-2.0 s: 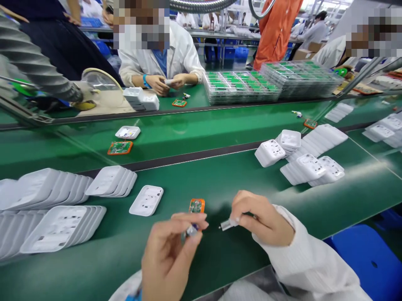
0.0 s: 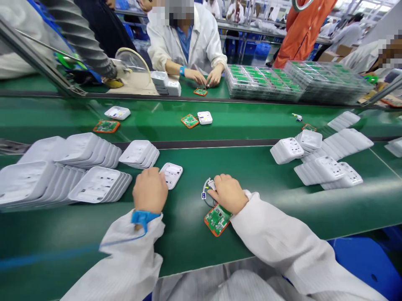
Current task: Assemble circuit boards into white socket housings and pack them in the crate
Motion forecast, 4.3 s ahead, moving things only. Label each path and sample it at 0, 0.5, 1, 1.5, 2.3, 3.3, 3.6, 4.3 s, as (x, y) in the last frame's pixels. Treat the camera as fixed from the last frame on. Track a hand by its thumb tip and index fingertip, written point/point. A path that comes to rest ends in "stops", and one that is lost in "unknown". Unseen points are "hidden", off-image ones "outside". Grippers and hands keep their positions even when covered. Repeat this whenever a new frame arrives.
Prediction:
green circuit board with orange frame and wires: (217, 220) (214, 234) (229, 226) (235, 224) (229, 220) (232, 196) (233, 196) (228, 200)
white socket housing: (170, 176) (193, 197) (195, 196) (211, 206) (208, 206) (208, 203) (208, 205) (215, 207)
left hand: (160, 172)/(158, 172) (197, 182)/(201, 186) (184, 195)/(179, 204) (202, 198)/(200, 187) (203, 192)/(203, 189) (200, 189)/(203, 186) (200, 191)/(203, 188) (205, 193)/(207, 187)
right hand: (210, 190)/(217, 186) (212, 198)/(210, 198) (212, 196)/(209, 196) (214, 195)/(211, 194) (210, 193)/(210, 188) (208, 195)/(209, 200) (207, 199)/(207, 202) (213, 206)/(219, 193)

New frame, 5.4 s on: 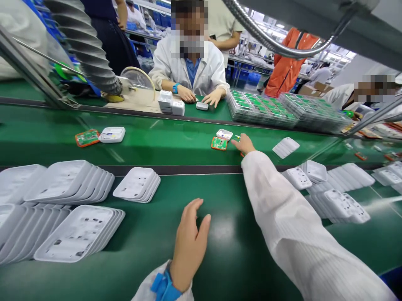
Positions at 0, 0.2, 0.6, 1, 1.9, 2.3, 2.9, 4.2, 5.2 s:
green circuit board with orange frame and wires: (247, 157) (244, 155) (233, 156) (241, 260) outside outside outside (235, 253) (268, 277)
white socket housing: hidden hidden hidden hidden (144, 189) (144, 189) (144, 189) (149, 182) (230, 254)
left hand: (207, 215)/(203, 201) (212, 220)/(211, 205) (210, 215)/(209, 205) (223, 236)/(218, 220) (219, 237)/(217, 234) (223, 243)/(219, 244) (220, 244)/(219, 250) (135, 171)/(132, 172) (222, 236)/(219, 229)
right hand: (233, 141)/(239, 139) (239, 150)/(245, 149) (235, 144)/(234, 147) (232, 215)/(234, 222) (232, 234)/(229, 238) (227, 238)/(223, 240) (225, 240)/(224, 245) (221, 213)/(223, 210) (229, 235)/(229, 229)

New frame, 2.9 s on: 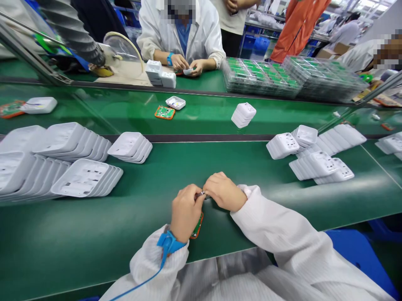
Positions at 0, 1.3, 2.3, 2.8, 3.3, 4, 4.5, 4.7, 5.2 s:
green circuit board with orange frame and wires: (197, 226) (209, 195) (226, 204) (230, 180) (227, 178) (228, 178) (231, 155) (232, 149) (234, 135)
white socket housing: (126, 143) (132, 140) (205, 197) (205, 189) (204, 190) (202, 190) (208, 192) (207, 191) (223, 120)
left hand: (202, 194)/(201, 198) (118, 130)/(118, 133) (202, 187)/(201, 182) (198, 179)/(198, 179) (198, 180)/(199, 180) (195, 180)/(196, 178) (201, 181)/(204, 177) (200, 178)/(203, 176) (171, 161)/(166, 152)
right hand: (206, 190)/(206, 195) (207, 173)/(208, 171) (208, 186)/(209, 182) (203, 188)/(203, 189) (205, 185)/(205, 189) (203, 192)/(205, 188) (208, 195)/(209, 177) (208, 193)/(207, 182) (225, 125)/(228, 124)

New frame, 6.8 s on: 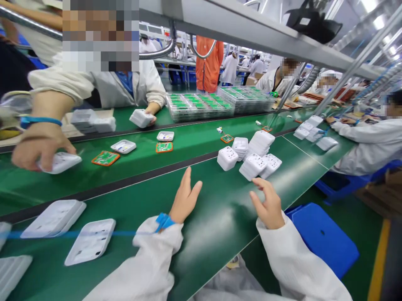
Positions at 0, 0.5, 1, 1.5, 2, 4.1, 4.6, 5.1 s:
stack of white socket housings: (227, 158) (227, 158) (225, 161) (217, 177) (212, 166) outside (17, 214) (46, 213)
left hand: (200, 183)/(190, 168) (215, 146)/(216, 147) (220, 151)/(223, 153) (210, 186)/(222, 172) (210, 174)/(213, 157) outside outside (13, 218)/outside
right hand: (254, 194)/(254, 181) (235, 179)/(240, 165) (220, 172)/(234, 159) (216, 180)/(223, 161) (212, 180)/(214, 157) outside outside (6, 214)/(34, 207)

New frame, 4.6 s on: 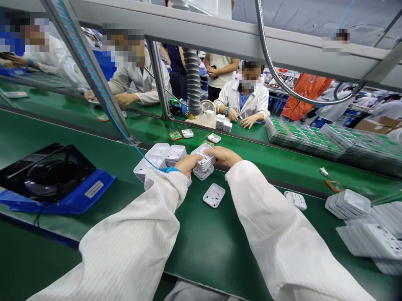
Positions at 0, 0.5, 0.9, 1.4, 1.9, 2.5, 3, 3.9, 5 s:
stack of white socket housings: (203, 158) (203, 163) (204, 162) (194, 160) stops
green circuit board with orange frame and wires: (334, 186) (334, 186) (334, 186) (334, 186) (308, 174) (290, 166) (254, 221) (259, 228) (242, 230)
left hand: (205, 157)/(203, 157) (205, 159)/(200, 155) (212, 173)/(211, 160) (243, 213)/(243, 199) (260, 230)/(264, 222) (257, 222)/(260, 215) (246, 222)/(238, 210) (253, 212)/(250, 213) (237, 198)/(235, 197)
right hand: (202, 152)/(203, 154) (203, 156)/(205, 158) (209, 158)/(207, 164) (220, 160)/(222, 155) (304, 172)/(310, 175) (282, 164)/(286, 165) (261, 208)/(260, 205) (264, 207)/(262, 209) (258, 205)/(257, 204)

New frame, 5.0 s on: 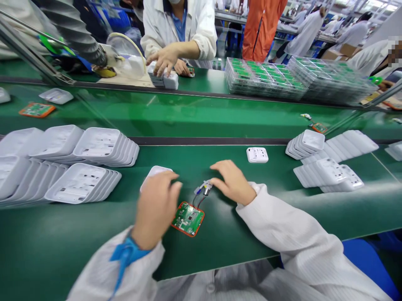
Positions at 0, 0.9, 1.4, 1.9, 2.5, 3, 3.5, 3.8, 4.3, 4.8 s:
white socket housing: (155, 177) (188, 197) (196, 204) (200, 195) (198, 195) (196, 196) (202, 200) (201, 192) (201, 105) (190, 92)
green circuit board with orange frame and wires: (188, 219) (204, 214) (213, 215) (223, 182) (223, 184) (217, 180) (218, 197) (219, 208) (203, 122) (181, 104)
green circuit board with orange frame and wires: (319, 128) (319, 128) (319, 128) (319, 128) (319, 128) (319, 128) (319, 128) (319, 128) (319, 128) (254, 118)
left hand: (177, 183)/(178, 180) (185, 198)/(187, 179) (195, 189)/(196, 186) (194, 184)/(197, 181) (195, 184)/(197, 178) (192, 185)/(194, 178) (198, 187)/(204, 177) (198, 180)/(201, 174) (188, 175)/(182, 163) (198, 183)/(198, 171)
right hand: (209, 181)/(210, 178) (197, 188)/(191, 185) (201, 189)/(200, 185) (200, 192)/(200, 194) (200, 189)/(202, 194) (202, 195)/(206, 193) (206, 197)/(203, 180) (204, 192)/(205, 184) (206, 120)/(210, 120) (255, 127)/(264, 124)

